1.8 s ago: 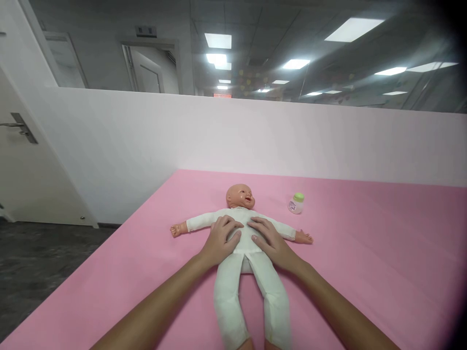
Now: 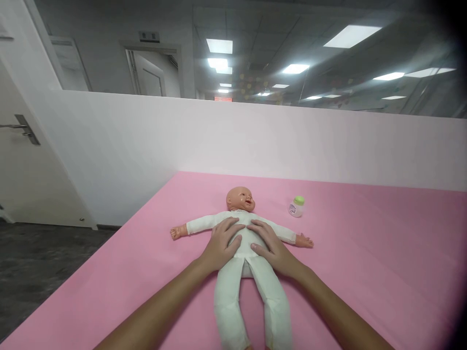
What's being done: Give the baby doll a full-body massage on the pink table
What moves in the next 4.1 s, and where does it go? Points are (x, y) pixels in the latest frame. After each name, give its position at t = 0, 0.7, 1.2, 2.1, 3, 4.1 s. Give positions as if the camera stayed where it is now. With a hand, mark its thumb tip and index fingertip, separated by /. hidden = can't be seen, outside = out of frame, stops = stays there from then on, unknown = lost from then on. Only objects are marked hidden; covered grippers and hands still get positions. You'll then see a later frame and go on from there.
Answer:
left hand: (240, 236)/(246, 226) (242, 238)/(245, 224) (242, 236)/(246, 231) (244, 240)/(246, 227) (250, 245)/(248, 221) (245, 241)/(248, 227)

